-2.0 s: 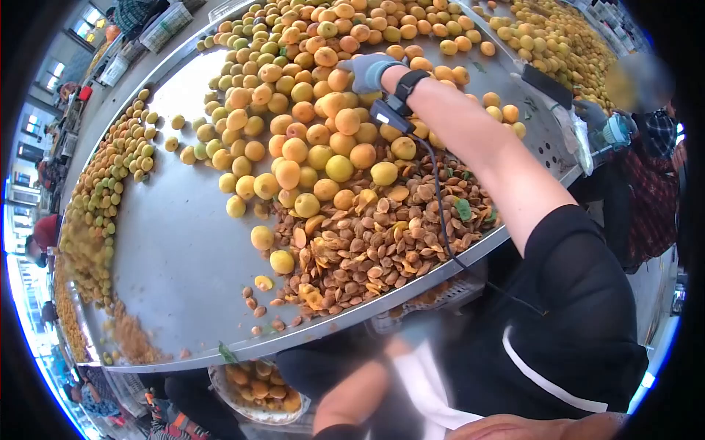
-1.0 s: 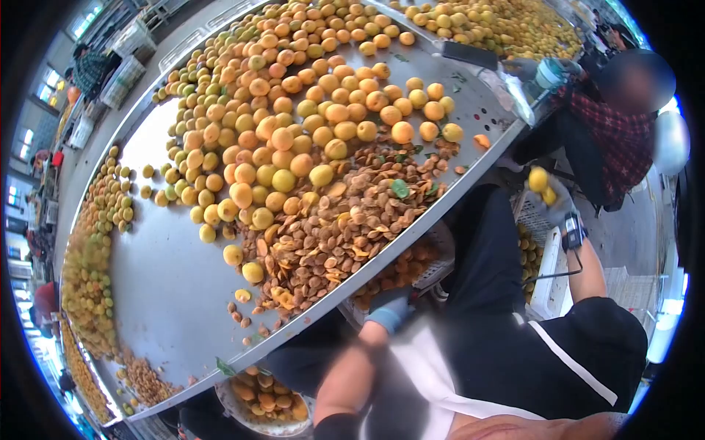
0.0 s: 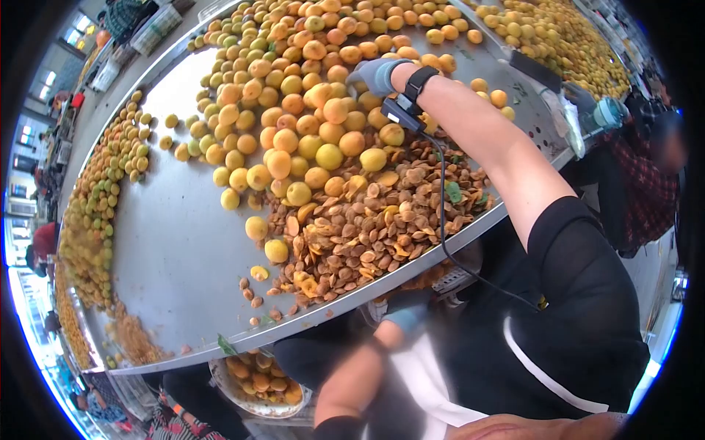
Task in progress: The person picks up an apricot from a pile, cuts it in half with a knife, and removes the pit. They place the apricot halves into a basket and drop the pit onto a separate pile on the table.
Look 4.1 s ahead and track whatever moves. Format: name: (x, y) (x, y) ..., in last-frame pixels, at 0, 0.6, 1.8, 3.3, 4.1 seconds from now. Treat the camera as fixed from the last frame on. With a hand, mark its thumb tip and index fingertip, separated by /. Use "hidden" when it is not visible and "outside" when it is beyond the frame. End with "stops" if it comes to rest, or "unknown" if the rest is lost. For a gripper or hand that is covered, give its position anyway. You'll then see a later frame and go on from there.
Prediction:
red-handled knife: hidden hidden (415, 308) hidden (483, 288)
small yellow apricot: hidden (558, 173) (555, 275) hidden hidden
orange apricot: hidden hidden hidden (570, 187) (596, 232)
left hand: (434, 303)/(429, 295) (431, 304)/(429, 298) (421, 302)/(415, 310) (431, 300)/(425, 287) (483, 308)/(478, 296)
right hand: (372, 85)/(345, 81) (573, 170)/(547, 150) (565, 267)/(555, 265) (586, 175)/(564, 159) (600, 245)/(594, 214)

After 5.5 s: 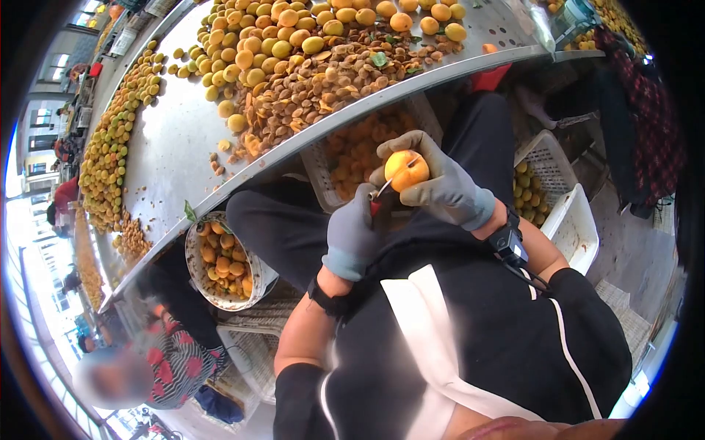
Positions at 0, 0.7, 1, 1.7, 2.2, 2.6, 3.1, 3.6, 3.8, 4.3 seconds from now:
red-handled knife: (381, 192) (380, 178) (379, 179) (377, 181) (377, 178) (370, 178) (376, 180) (372, 171) (369, 167) (322, 147)
orange apricot: (407, 170) (399, 155) (397, 157) (388, 164) (389, 160) (383, 163) (387, 162) (388, 178) (388, 178) (387, 164)
left hand: (388, 204)/(376, 194) (382, 196)/(371, 184) (374, 201)/(367, 183) (370, 199)/(363, 184) (382, 196)/(370, 178) (365, 190)/(361, 181) (374, 199)/(369, 185) (395, 198)/(364, 150) (406, 200)/(377, 146) (349, 148)/(346, 144)
right hand: (404, 193)/(391, 154) (409, 148)/(392, 134) (411, 144)/(393, 141) (401, 141)/(377, 158) (403, 153)/(371, 145) (381, 166)/(369, 150) (391, 171)/(377, 142) (386, 183)/(373, 169) (382, 185)/(368, 160) (399, 164)/(383, 146)

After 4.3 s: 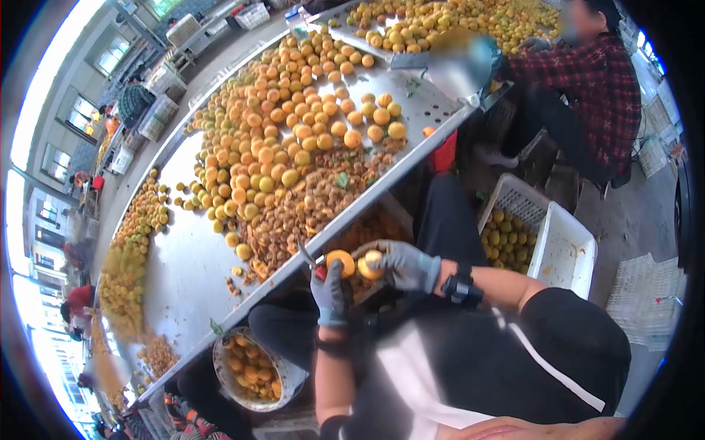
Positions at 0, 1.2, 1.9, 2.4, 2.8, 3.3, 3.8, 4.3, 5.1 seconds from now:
red-handled knife: (313, 263) (329, 271) (323, 270) (327, 269) (330, 270) (332, 270) (344, 268) (343, 272) (354, 293)
orange apricot: (363, 264) (386, 273) (384, 261) (377, 255) hidden hidden hidden hidden hidden
greenish-yellow apricot: (397, 130) (397, 130) (397, 130) (397, 130) (397, 130) (397, 130) (394, 138) (389, 149) (369, 269)
left hand: (333, 260)/(331, 257) (346, 275)/(344, 270) (340, 275)/(340, 271) (343, 274)/(342, 269) (344, 275)/(345, 269) (347, 274)/(348, 270) (355, 275)/(352, 271) (355, 273)/(353, 267) (360, 301)/(347, 286)
right hand: (370, 262)/(357, 252) (380, 266)/(373, 262) (380, 256)/(372, 252) (373, 253)/(366, 248) (379, 253)/(377, 252) (387, 209)/(374, 194) (382, 130)/(375, 120) (385, 149)/(383, 147) (365, 292)/(351, 260)

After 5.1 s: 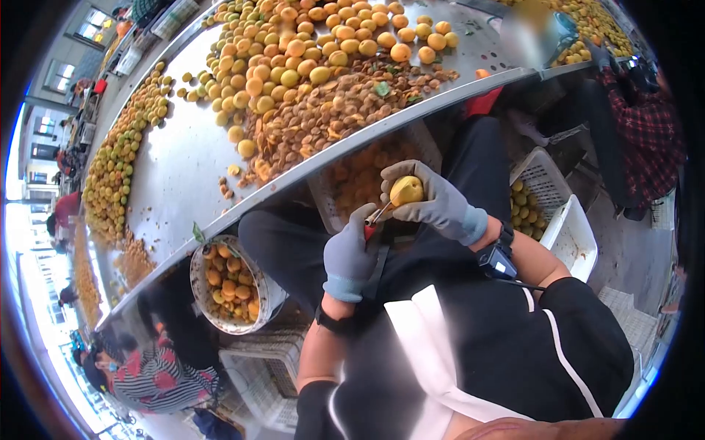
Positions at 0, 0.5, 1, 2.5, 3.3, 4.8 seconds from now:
red-handled knife: (377, 217) (381, 224) (380, 215) (384, 203) (379, 200) (366, 176)
greenish-yellow apricot: (407, 191) (403, 196) (402, 192) (397, 183) (392, 182) (410, 182)
left hand: (380, 228)/(371, 206) (381, 237)/(374, 213) (378, 227)/(371, 204) (382, 216)/(376, 205) (379, 209)/(374, 198) (381, 189)/(373, 182)
right hand: (396, 218)/(387, 176) (393, 217)/(387, 184) (390, 209)/(388, 180) (409, 170)/(393, 180) (401, 178)/(385, 170) (412, 175)/(404, 169)

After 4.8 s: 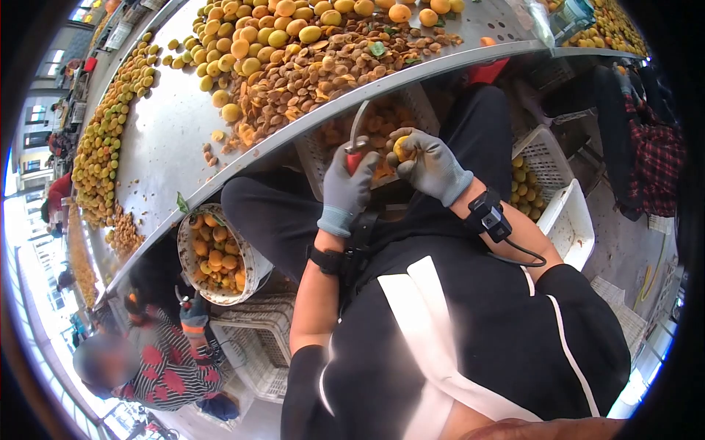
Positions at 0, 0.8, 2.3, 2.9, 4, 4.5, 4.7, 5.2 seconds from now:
red-handled knife: (355, 141) (382, 151) (342, 154) (362, 154) (378, 165) (380, 188) (376, 186) (369, 184)
golden-yellow apricot: (428, 16) (428, 16) (428, 16) (430, 15) (411, 137) (405, 159) (403, 154) (420, 156)
left hand: (371, 155)/(363, 147) (403, 176)/(383, 137) (354, 168)/(348, 150) (367, 170)/(365, 160) (390, 182)/(378, 164) (390, 203)/(381, 190) (390, 200)/(378, 187) (385, 199)/(375, 191)
right hand: (406, 142)/(397, 135) (398, 150)/(384, 139) (406, 109)/(391, 94) (439, 2)/outside (402, 161)/(397, 113) (403, 174)/(387, 136) (393, 173)/(384, 135) (417, 124)/(401, 142)

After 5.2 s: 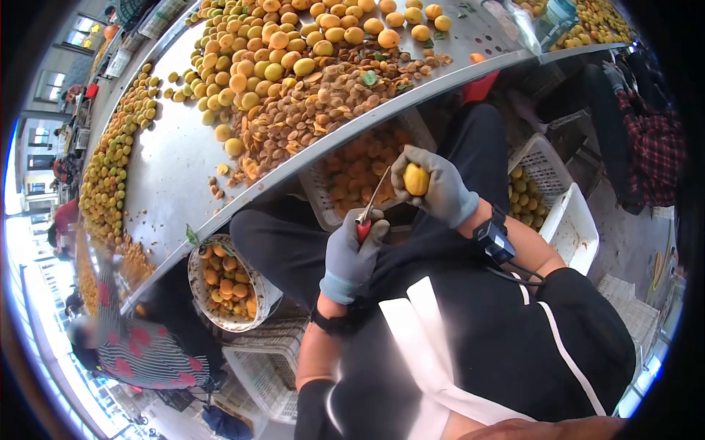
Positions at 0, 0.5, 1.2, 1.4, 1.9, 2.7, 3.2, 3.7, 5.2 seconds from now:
red-handled knife: (368, 210) (378, 199) (384, 214) (382, 216) (388, 226) (386, 195) (392, 193) (385, 193) (370, 205)
golden-yellow apricot: (416, 179) (420, 156) (414, 187) (412, 190) (416, 197) (409, 182) (412, 186) (405, 184) (382, 190)
left hand: (384, 224)/(374, 217) (390, 216)/(381, 206) (396, 228)/(385, 213) (395, 229)/(382, 212) (392, 235)/(389, 219) (389, 209)/(383, 195) (392, 207)/(384, 195) (383, 205)/(375, 194) (368, 214)/(363, 200)
right hand: (410, 151)/(396, 168) (410, 174)/(401, 124) (413, 205)/(389, 149) (410, 211)/(386, 150) (414, 220)/(388, 157) (400, 199)/(393, 153) (415, 177)/(392, 157) (421, 171)/(398, 166) (381, 197)/(369, 167)

